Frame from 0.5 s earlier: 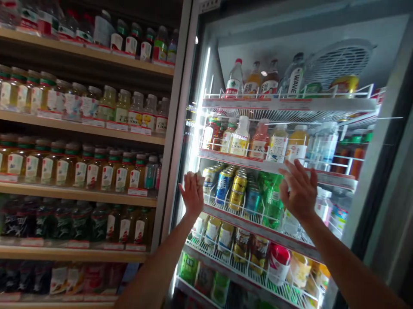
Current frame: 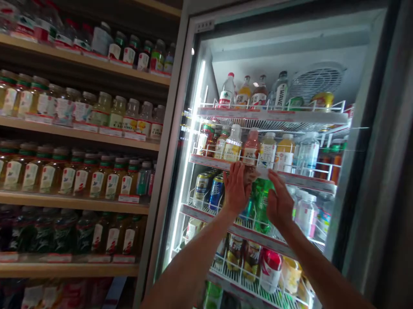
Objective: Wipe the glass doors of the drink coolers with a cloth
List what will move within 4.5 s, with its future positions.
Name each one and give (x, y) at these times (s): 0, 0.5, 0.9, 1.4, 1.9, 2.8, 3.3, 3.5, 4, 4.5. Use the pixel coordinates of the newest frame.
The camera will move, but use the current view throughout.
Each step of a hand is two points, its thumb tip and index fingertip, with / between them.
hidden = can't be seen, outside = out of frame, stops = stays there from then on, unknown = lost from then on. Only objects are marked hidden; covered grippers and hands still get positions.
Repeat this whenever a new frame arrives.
small patterned cloth: (248, 175) (234, 178) (261, 185) (271, 174) (278, 156) (310, 119) (324, 93) (251, 109) (226, 105) (222, 105)
left hand: (249, 182)/(243, 164) (214, 181)/(209, 167) (215, 181)/(209, 167) (214, 181)/(209, 166) (213, 181)/(209, 167) (213, 160)/(208, 147) (205, 150)/(198, 137) (205, 147)/(199, 134) (200, 147)/(198, 134) (180, 141)/(178, 128)
right hand: (269, 189)/(267, 172) (238, 193)/(235, 183) (256, 200)/(258, 186) (265, 188)/(267, 176) (273, 164)/(272, 164) (291, 134)/(296, 120) (309, 105)/(314, 92) (255, 124)/(245, 113) (231, 115)/(220, 106) (199, 117)/(190, 110)

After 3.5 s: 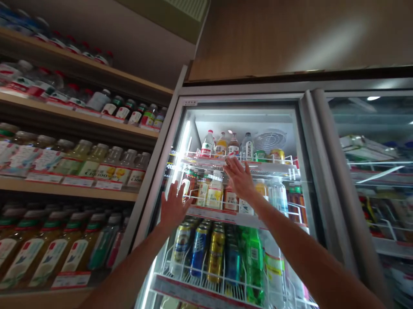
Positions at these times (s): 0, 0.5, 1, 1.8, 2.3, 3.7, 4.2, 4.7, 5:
small patterned cloth: (230, 162) (209, 158) (206, 158) (201, 158) (220, 174) (283, 213) (291, 258) (269, 255) (256, 253)
left hand: (190, 196)/(185, 183) (185, 197)/(183, 183) (164, 192)/(164, 179) (162, 202)/(162, 188) (191, 198)/(190, 184) (231, 221)/(227, 202) (230, 253)/(229, 230) (226, 266)/(228, 242) (223, 275)/(225, 250)
right hand: (235, 175)/(226, 165) (214, 167)/(204, 159) (185, 168)/(177, 161) (205, 172)/(196, 164) (224, 186)/(215, 178) (290, 225)/(275, 214) (304, 275)/(285, 258) (273, 294)/(254, 283) (263, 275)/(249, 259)

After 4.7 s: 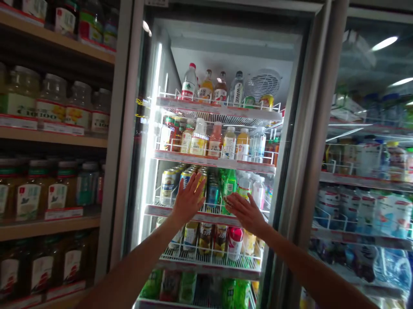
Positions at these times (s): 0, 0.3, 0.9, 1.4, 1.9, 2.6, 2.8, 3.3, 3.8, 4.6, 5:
small patterned cloth: (238, 186) (228, 185) (211, 183) (208, 166) (190, 167) (151, 194) (155, 190) (165, 180) (206, 186) (268, 168) (284, 152)
left hand: (204, 195)/(205, 179) (201, 201)/(203, 185) (183, 204)/(182, 187) (174, 198)/(172, 182) (159, 197)/(158, 181) (118, 207)/(118, 188) (113, 208)/(113, 189) (119, 208)/(120, 188) (178, 197)/(177, 179) (207, 174)/(207, 157) (201, 157)/(198, 143)
right hand: (237, 208)/(224, 203) (232, 198)/(222, 189) (217, 193)/(207, 187) (210, 184)/(201, 175) (194, 182)/(184, 173) (158, 204)/(146, 200) (152, 185)/(140, 178) (173, 196)/(161, 190) (211, 201)/(201, 193) (266, 183)/(263, 171) (276, 164)/(278, 149)

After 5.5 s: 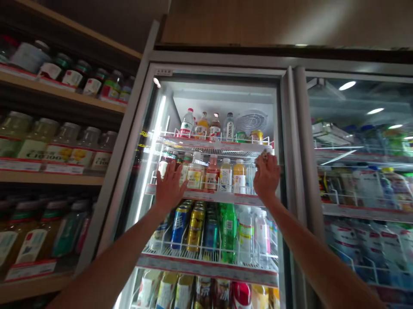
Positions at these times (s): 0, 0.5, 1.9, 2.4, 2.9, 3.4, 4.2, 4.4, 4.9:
small patterned cloth: (263, 157) (235, 151) (199, 149) (166, 162) (138, 199) (168, 214) (218, 240) (236, 219) (244, 212)
left hand: (186, 179)/(181, 165) (185, 180)/(181, 165) (169, 178)/(163, 164) (147, 190)/(143, 174) (123, 204)/(122, 185) (139, 220)/(142, 198) (184, 234)/(180, 210) (186, 240)/(179, 215) (185, 253)/(180, 226)
right hand: (258, 170)/(257, 158) (237, 161)/(231, 149) (205, 161)/(194, 152) (174, 172)/(161, 167) (145, 208)/(135, 207) (179, 223)/(166, 224) (226, 253)/(214, 243) (238, 235)/(229, 224) (245, 235)/(235, 222)

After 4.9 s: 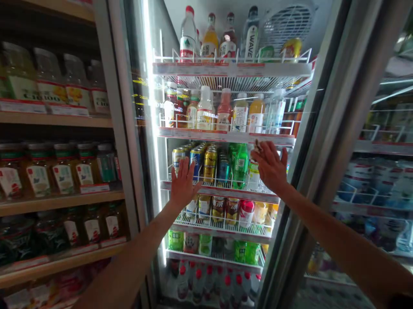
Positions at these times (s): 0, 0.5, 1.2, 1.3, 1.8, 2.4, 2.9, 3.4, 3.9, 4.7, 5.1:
small patterned cloth: (258, 149) (244, 156) (224, 142) (221, 140) (209, 179) (230, 165) (209, 152) (179, 140) (180, 137) (169, 132) (217, 139)
left hand: (202, 180)/(194, 161) (201, 189)/(197, 171) (189, 196)/(191, 180) (188, 195)/(190, 180) (208, 188)/(206, 174) (245, 175)/(237, 160) (226, 162)/(220, 146) (202, 149)/(190, 133) (200, 147)/(188, 131) (188, 141)/(182, 125) (217, 154)/(224, 140)
right hand: (256, 168)/(248, 157) (245, 171)/(236, 161) (220, 181)/(206, 176) (224, 159)/(213, 148) (214, 187)/(204, 176) (263, 168)/(267, 150) (267, 155)/(272, 139) stops

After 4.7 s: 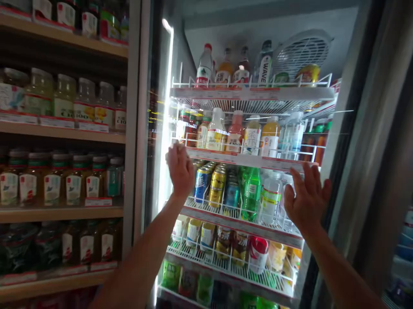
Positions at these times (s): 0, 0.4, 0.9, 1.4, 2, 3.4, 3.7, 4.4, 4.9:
small patterned cloth: (176, 151) (226, 161) (203, 157) (171, 154) (163, 161) (193, 159) (232, 187) (214, 151) (251, 144)
left hand: (195, 161)/(190, 144) (225, 178)/(234, 164) (208, 170)/(212, 155) (184, 167)/(183, 152) (180, 173)/(175, 158) (209, 173)/(210, 157) (230, 202)/(240, 192) (218, 164)/(223, 151) (250, 161)/(262, 147)

